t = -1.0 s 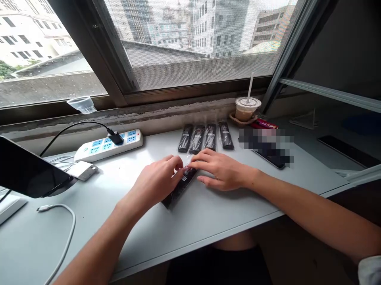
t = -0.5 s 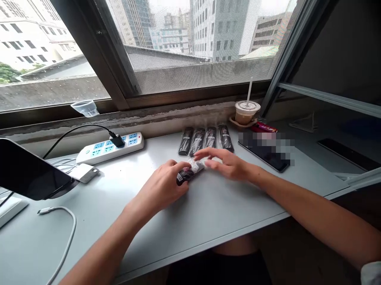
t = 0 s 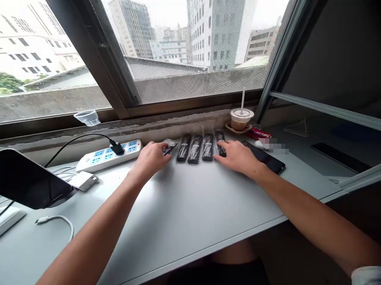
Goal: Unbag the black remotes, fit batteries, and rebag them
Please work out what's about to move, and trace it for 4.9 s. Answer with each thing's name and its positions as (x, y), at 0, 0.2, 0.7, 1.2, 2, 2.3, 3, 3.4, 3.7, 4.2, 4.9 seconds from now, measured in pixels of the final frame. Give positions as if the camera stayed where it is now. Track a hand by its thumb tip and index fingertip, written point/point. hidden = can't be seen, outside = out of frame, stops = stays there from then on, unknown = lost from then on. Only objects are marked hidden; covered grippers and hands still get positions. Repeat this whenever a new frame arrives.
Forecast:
black remote with white label: (221, 145) (220, 142) (222, 141) (199, 154) (182, 143) (184, 148) (190, 170) (189, 169) (196, 161) (209, 149) (198, 154)
clear plastic bag: (221, 145) (220, 142) (221, 141) (198, 155) (178, 141) (176, 145) (181, 170) (169, 171) (154, 173) (176, 171) (185, 182)
left hand: (168, 155)/(168, 146) (172, 149)/(172, 141) (196, 151)/(197, 149) (206, 159)/(206, 149) (155, 123)/(164, 123) (153, 119)/(157, 115) (175, 177)/(184, 163) (160, 178)/(170, 165) (150, 174)/(161, 167) (169, 175)/(175, 163) (183, 179)/(188, 168)
right hand: (216, 155)/(218, 144) (218, 154)/(215, 148) (219, 153)/(216, 153) (205, 155)/(202, 153) (206, 149)/(198, 150) (204, 157)/(197, 160) (202, 179)/(191, 169) (205, 175)/(197, 166) (209, 160)/(209, 155) (207, 157)/(207, 150) (203, 158)/(202, 150)

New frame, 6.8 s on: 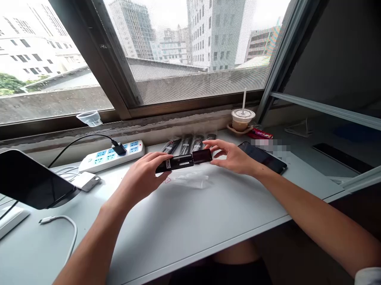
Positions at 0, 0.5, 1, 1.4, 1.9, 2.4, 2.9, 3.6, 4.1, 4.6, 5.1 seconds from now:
black remote with white label: (176, 163) (177, 162) (177, 162) (185, 164) (190, 166) (194, 168) (196, 171) (210, 152) (211, 151) (212, 149) (208, 150)
clear plastic bag: (187, 181) (187, 181) (187, 181) (187, 181) (187, 181) (187, 181) (184, 182) (181, 184) (176, 176) (177, 176) (170, 196)
black battery cover: (202, 156) (204, 155) (204, 154) (204, 159) (203, 165) hidden hidden hidden hidden hidden hidden
left hand: (170, 170)/(172, 157) (172, 169)/(172, 156) (171, 169)/(173, 156) (177, 171)/(181, 158) (183, 175)/(194, 161) (184, 177)/(198, 165) (190, 180)/(203, 164) (179, 190)/(189, 170) (179, 184)/(187, 167) (179, 185)/(189, 165) (193, 188)/(194, 159)
right hand: (212, 163)/(202, 144) (212, 162)/(201, 144) (210, 161)/(201, 148) (208, 154)/(202, 156) (206, 158)/(199, 159) (205, 158)/(201, 164) (200, 168)/(194, 165) (210, 159)/(206, 142) (208, 158)/(221, 125) (212, 151)/(223, 121) (207, 154)/(224, 126)

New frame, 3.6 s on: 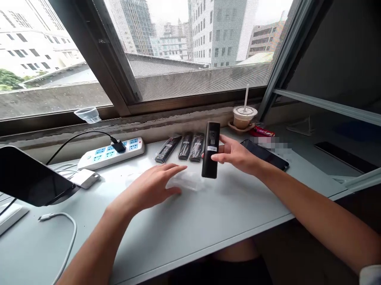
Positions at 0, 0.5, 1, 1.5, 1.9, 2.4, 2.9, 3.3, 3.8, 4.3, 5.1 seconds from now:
black remote with white label: (211, 150) (211, 149) (213, 147) (208, 147) (201, 163) (202, 180) (205, 227) (205, 224) (205, 224) (205, 222) (200, 207)
clear plastic bag: (180, 182) (176, 174) (177, 174) (170, 195) (179, 228) (208, 240) (206, 228) (205, 226) (205, 225) (205, 222) (200, 207)
left hand: (179, 189)/(189, 168) (179, 182)/(187, 165) (179, 183)/(189, 163) (193, 186)/(194, 157) (195, 177)/(195, 158) (195, 171)/(193, 177) (192, 163)/(189, 169) (199, 168)/(193, 161) (200, 171)/(194, 160) (201, 173)/(198, 170) (192, 170)/(194, 172)
right hand: (211, 158)/(206, 139) (209, 156)/(221, 123) (212, 149)/(224, 118) (207, 152)/(225, 124) (203, 167)/(209, 132) (203, 167)/(196, 148) (201, 174)/(198, 176) (202, 171)/(202, 171) (203, 171)/(196, 170) (203, 160)/(204, 159) (205, 169)/(199, 168)

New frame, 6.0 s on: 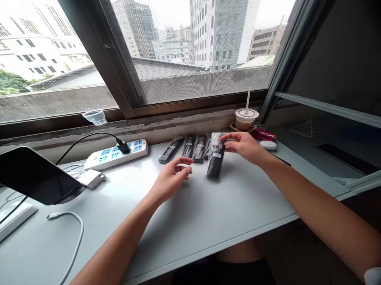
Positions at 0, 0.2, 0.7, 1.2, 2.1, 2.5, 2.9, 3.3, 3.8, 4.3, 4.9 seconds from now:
black remote with white label: (215, 159) (222, 148) (226, 149) (213, 146) (208, 143) stops
black remote with white label: (209, 148) (209, 148) (209, 148) (205, 145) (188, 151) (169, 143) (173, 157) (175, 159) (176, 161) (190, 168) (220, 143)
clear plastic bag: (215, 158) (222, 147) (226, 149) (213, 146) (208, 143) stops
clear plastic bag: (209, 148) (209, 148) (209, 148) (205, 145) (188, 151) (172, 142) (173, 157) (167, 156) (160, 156) (182, 169) (170, 170)
left hand: (193, 168)/(194, 164) (192, 167)/(194, 166) (192, 168)/(194, 167) (194, 168)/(195, 169) (183, 153)/(186, 157) (150, 138)/(155, 140) (147, 136)/(157, 146) (136, 134)/(137, 131) (126, 133)/(128, 132) (177, 178)/(186, 160) (166, 175)/(174, 167)
right hand: (219, 144)/(219, 141) (225, 133)/(224, 133) (217, 143)/(221, 143) (202, 156)/(205, 140) (186, 167)/(182, 170) (209, 143)/(208, 142) (201, 155)/(189, 163) (201, 163)/(191, 161) (201, 167)/(195, 161) (202, 167)/(199, 164) (227, 126)/(226, 128)

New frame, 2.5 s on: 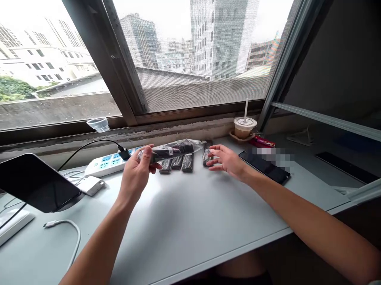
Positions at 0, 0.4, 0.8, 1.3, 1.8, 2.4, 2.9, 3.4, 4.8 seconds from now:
black remote with white label: (170, 151) (175, 166) (178, 169) (179, 169) (191, 176) (219, 153) (206, 155) (198, 175) (176, 168)
clear plastic bag: (174, 150) (175, 165) (169, 164) (162, 164) (182, 176) (171, 177) (183, 182) stops
left hand: (153, 146)/(156, 147) (150, 144)/(158, 153) (140, 143)/(140, 139) (129, 141)/(132, 140) (177, 185)/(187, 168) (166, 182)/(175, 174) (185, 186)/(190, 176) (189, 178)/(202, 171) (170, 173)/(172, 161)
right hand: (210, 151)/(209, 150) (202, 163)/(190, 171) (201, 171)/(191, 169) (201, 175)/(195, 169) (203, 175)/(200, 171) (227, 135)/(226, 136) (203, 164)/(203, 156) (201, 179)/(192, 168) (209, 168)/(205, 155)

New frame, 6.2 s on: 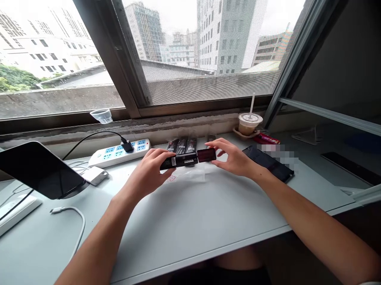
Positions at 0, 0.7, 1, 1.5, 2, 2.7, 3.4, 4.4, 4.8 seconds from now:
black remote with white label: (180, 161) (181, 158) (193, 165) (200, 164) (215, 149) (207, 154) (201, 172) (204, 220) (203, 209)
clear plastic bag: (185, 176) (185, 176) (185, 176) (185, 176) (182, 173) (165, 215) (209, 231) (204, 220) (203, 209)
black battery cover: (207, 155) (208, 152) (205, 163) hidden hidden hidden hidden hidden hidden
left hand: (174, 167)/(176, 156) (176, 165)/(178, 152) (186, 173)/(197, 161) (193, 171)/(206, 159) (181, 179)/(189, 164) (200, 183)/(198, 163) (197, 170)/(195, 172) (199, 168)/(193, 160) (200, 170)/(196, 173)
right hand: (213, 162)/(204, 146) (212, 151)/(206, 149) (206, 158)/(202, 159) (205, 161)/(199, 159) (214, 156)/(226, 126) (204, 162)/(224, 135) (203, 164)/(202, 145) (202, 166)/(200, 162) (202, 167)/(196, 167)

